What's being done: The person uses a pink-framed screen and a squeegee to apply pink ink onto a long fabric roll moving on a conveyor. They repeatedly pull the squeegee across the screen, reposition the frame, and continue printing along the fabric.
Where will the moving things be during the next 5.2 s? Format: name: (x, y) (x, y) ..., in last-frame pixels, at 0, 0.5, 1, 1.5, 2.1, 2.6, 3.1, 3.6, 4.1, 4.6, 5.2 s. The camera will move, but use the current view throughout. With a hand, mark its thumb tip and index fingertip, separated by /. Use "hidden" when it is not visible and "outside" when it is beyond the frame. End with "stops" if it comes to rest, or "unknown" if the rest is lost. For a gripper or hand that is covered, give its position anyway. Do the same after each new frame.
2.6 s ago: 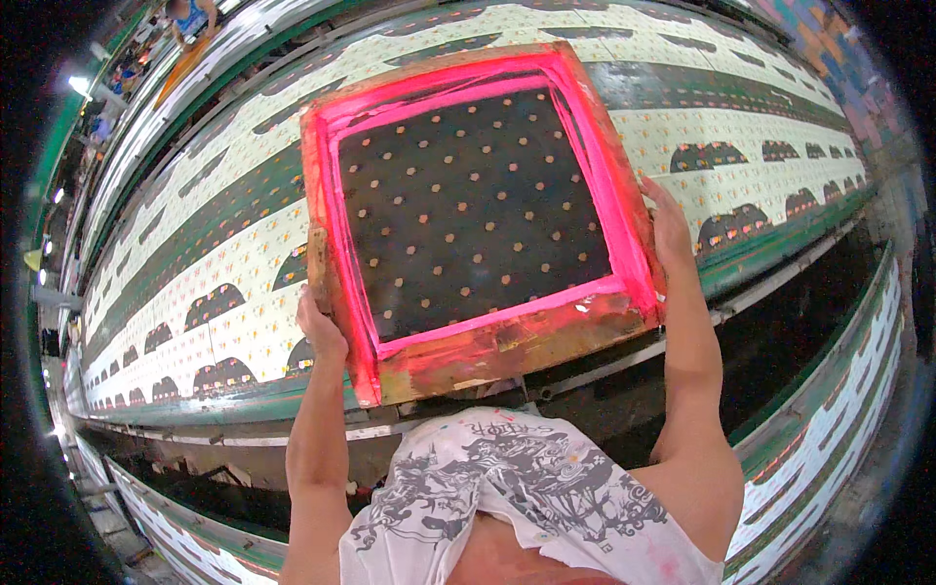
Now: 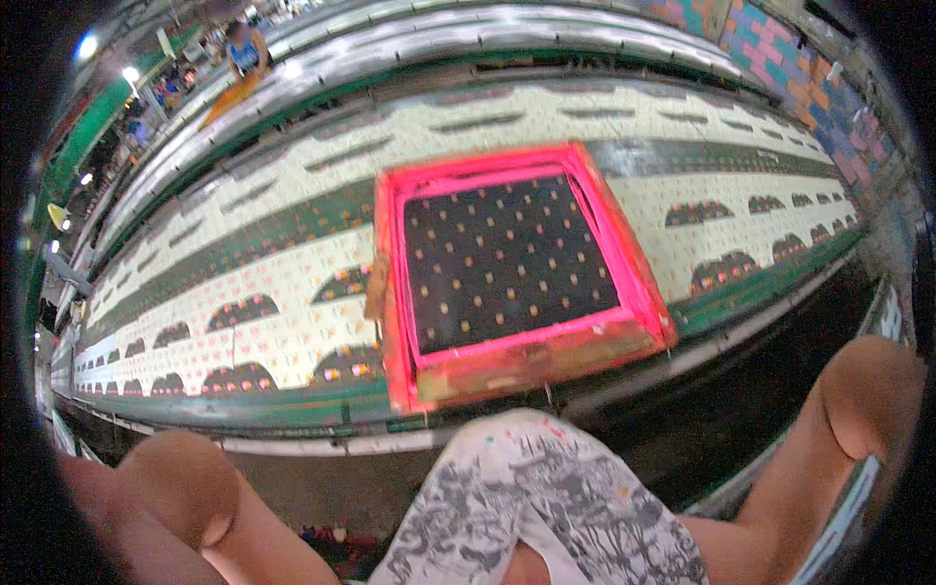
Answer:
pink-framed printing screen: (507, 263) (507, 263) (507, 263) (507, 263) (507, 263) (500, 266) (493, 258) (496, 250) (494, 243) (497, 250) (501, 262)
wooden squeegee: (534, 363) (534, 363) (534, 363) (534, 363) (536, 362) (535, 335) (529, 346) (501, 223) (490, 177) (496, 200) (530, 316)

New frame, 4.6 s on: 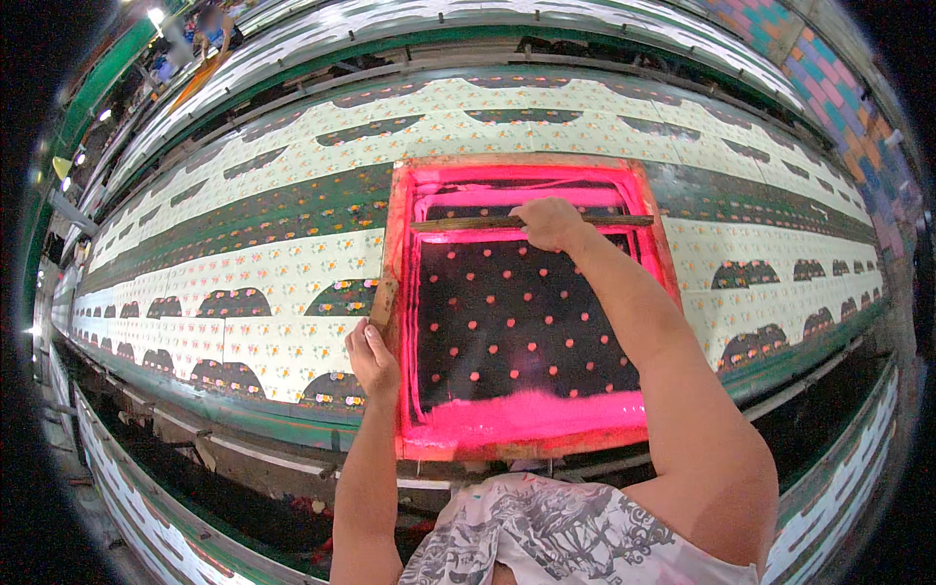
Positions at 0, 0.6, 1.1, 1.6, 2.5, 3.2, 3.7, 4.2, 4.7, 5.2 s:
pink-framed printing screen: (526, 301) (522, 343) (553, 336) (606, 316) (607, 304) (778, 277) (818, 281) (814, 281) (805, 280) (823, 282)
wooden squeegee: (532, 222) (548, 375) (551, 427) (541, 422) (548, 430) (716, 375) (788, 361) (797, 360) stops
left hand: (370, 329)/(364, 319) (367, 316)/(378, 317) (399, 309)/(379, 307) (369, 316)/(344, 330) (361, 319)/(344, 330) (537, 271)/(506, 275) (690, 291)/(669, 294) (724, 293)/(706, 299) (726, 297)/(704, 302) (723, 297)/(709, 310)
right hand: (529, 229)/(517, 218) (545, 382)/(529, 370) (526, 450)/(527, 414) (656, 359)/(665, 323) (702, 316)/(683, 301) (798, 262)/(777, 254) (833, 280)/(820, 272) (835, 284)/(824, 277) (834, 286)/(823, 279) (810, 363)/(807, 351)

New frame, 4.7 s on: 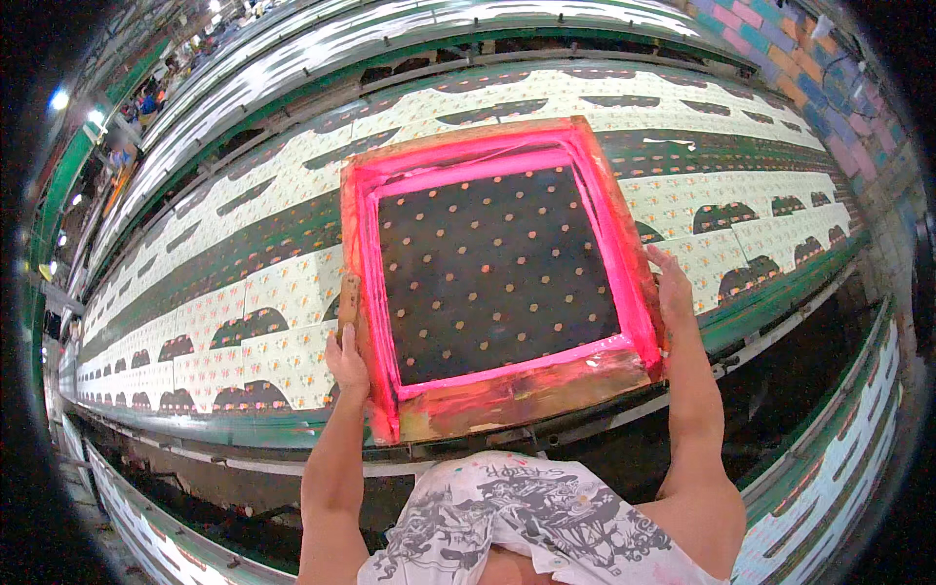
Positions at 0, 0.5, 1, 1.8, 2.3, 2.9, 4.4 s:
wooden squeegee: (526, 398) (530, 400) (534, 384) (520, 358) (488, 225) (484, 178) (531, 395)
left hand: (347, 324)/(347, 330) (356, 323)/(365, 337) (368, 315)/(371, 318) (364, 319)/(360, 314) (355, 331)/(345, 326) (357, 332)/(342, 329) (362, 311)/(352, 309)
right hand: (665, 254)/(647, 246) (573, 400)/(562, 381) (543, 392)/(522, 374) (530, 361)/(507, 347) (491, 231)/(474, 219) (482, 181)/(470, 177) (525, 412)/(512, 384)

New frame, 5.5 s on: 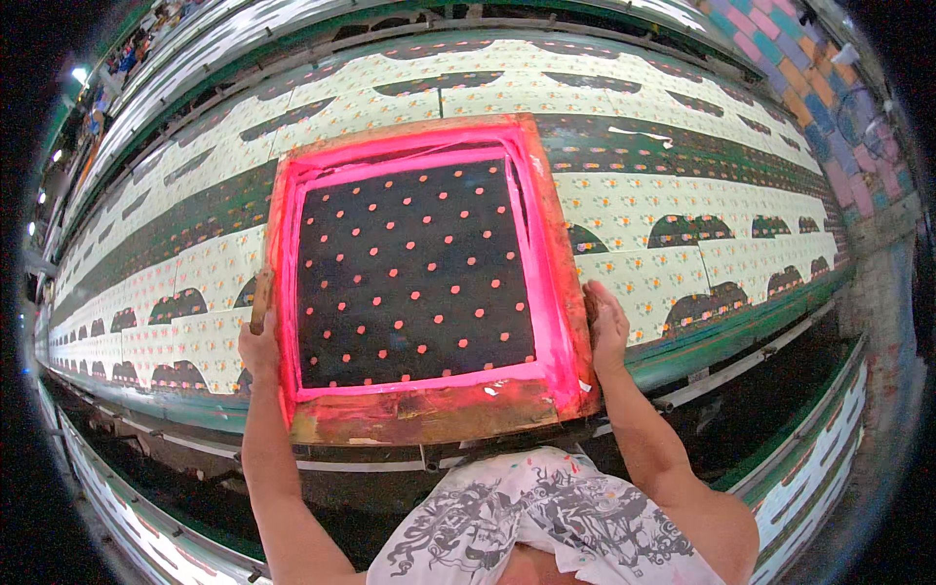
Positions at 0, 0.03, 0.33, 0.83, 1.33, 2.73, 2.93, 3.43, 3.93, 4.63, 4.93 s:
pink-framed printing screen: (415, 275) (415, 275) (416, 267) (440, 251) (629, 221) (733, 228) (704, 236) (717, 236) (730, 240) (718, 235) (713, 233)
wooden squeegee: (424, 414) (424, 413) (423, 410) (454, 409) (653, 345) (748, 323) (747, 324) (747, 312) (744, 316) (713, 217) (695, 171)
left hand: (271, 310)/(257, 327) (271, 310)/(259, 326) (268, 308)/(260, 326) (265, 299)/(263, 306) (423, 239)/(405, 245) (651, 251)/(634, 257) (647, 253)/(628, 264) (649, 246)/(627, 259) (661, 243)/(635, 240) (648, 255)/(623, 252) (646, 258)/(622, 258)
right hand: (599, 301)/(589, 280) (602, 300)/(591, 280) (615, 289)/(595, 273) (651, 265)/(625, 243) (754, 232)/(733, 217) (793, 246)/(782, 238) (782, 275)/(780, 258) (763, 321)/(756, 307) (760, 319)/(749, 307) (722, 222)/(713, 209) (703, 176)/(693, 165)

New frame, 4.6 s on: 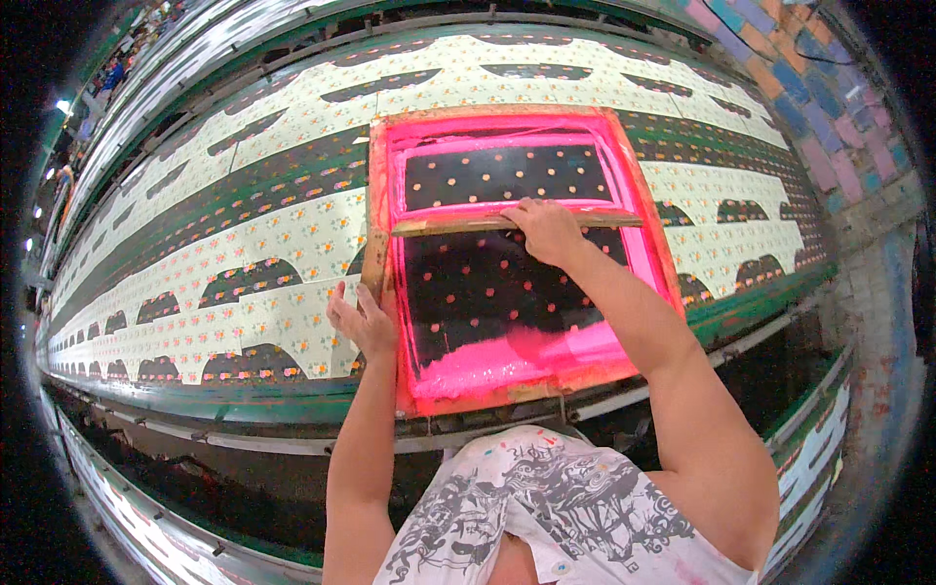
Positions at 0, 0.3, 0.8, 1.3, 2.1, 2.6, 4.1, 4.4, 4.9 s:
pink-framed printing screen: (515, 249) (514, 245) (513, 246) (513, 247) (524, 252) (508, 245) (575, 227) (659, 208) (749, 208)
wooden squeegee: (518, 222) (505, 163) (506, 141) (517, 208) (544, 366) (556, 373) (574, 372) (656, 335) (754, 305)
left hand: (362, 287)/(341, 284) (359, 291)/(335, 291) (362, 293)/(337, 292) (368, 281)/(344, 280) (369, 269)/(348, 267) (363, 274)/(344, 289) (364, 272)/(355, 283) (475, 232)/(459, 239) (669, 222)/(653, 228)
right hand: (526, 229)/(510, 213) (512, 168)/(497, 156) (513, 142)/(497, 138) (530, 215)/(511, 205) (549, 385)/(535, 356) (619, 346)/(617, 314) (732, 234)/(707, 218) (768, 220)/(746, 204) (801, 219)/(789, 213)

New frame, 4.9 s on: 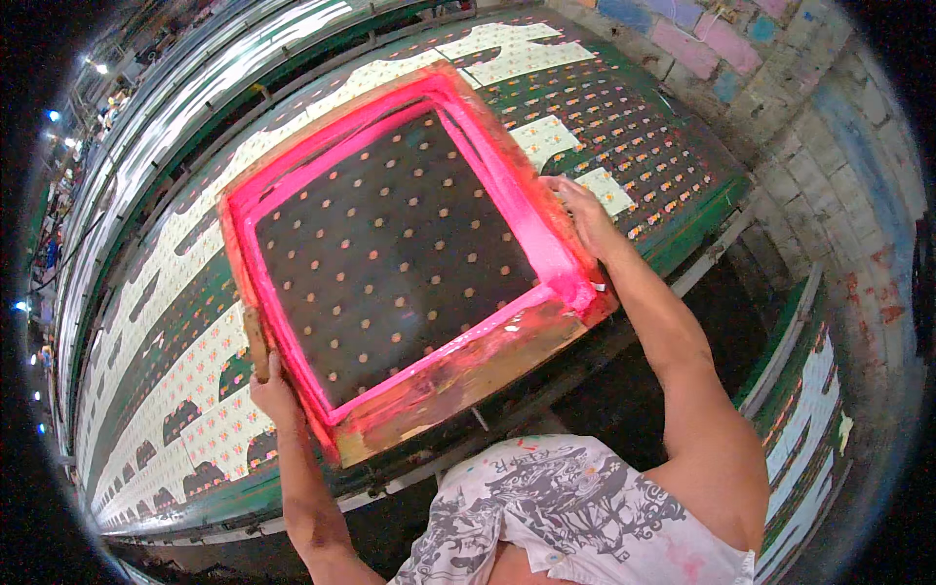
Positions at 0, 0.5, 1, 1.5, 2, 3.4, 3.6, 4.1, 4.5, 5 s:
pink-framed printing screen: (392, 256) (459, 233) (470, 226) (471, 241) (467, 248) (460, 240) (456, 242) (465, 243) (468, 245) (475, 239)
wooden squeegee: (465, 385) (532, 354) (545, 342) (538, 350) (529, 315) (421, 146) (416, 143) (447, 196) (515, 291) (542, 343)
left hand: (271, 354)/(271, 361) (330, 333)/(326, 344) (345, 332)/(341, 341) (356, 325)/(349, 341) (352, 313)/(333, 320) (342, 339)/(320, 346) (343, 341)/(319, 348) (340, 332)/(321, 337) (336, 326)/(321, 327) (331, 320)/(325, 323)
right hand: (559, 184)/(537, 182) (623, 174)/(599, 172) (634, 173)/(612, 169) (578, 351)/(560, 342) (558, 311)/(527, 308) (428, 146)/(410, 149) (424, 141)/(408, 143) (457, 194)/(438, 196) (525, 287)/(505, 287) (550, 362)/(529, 332)

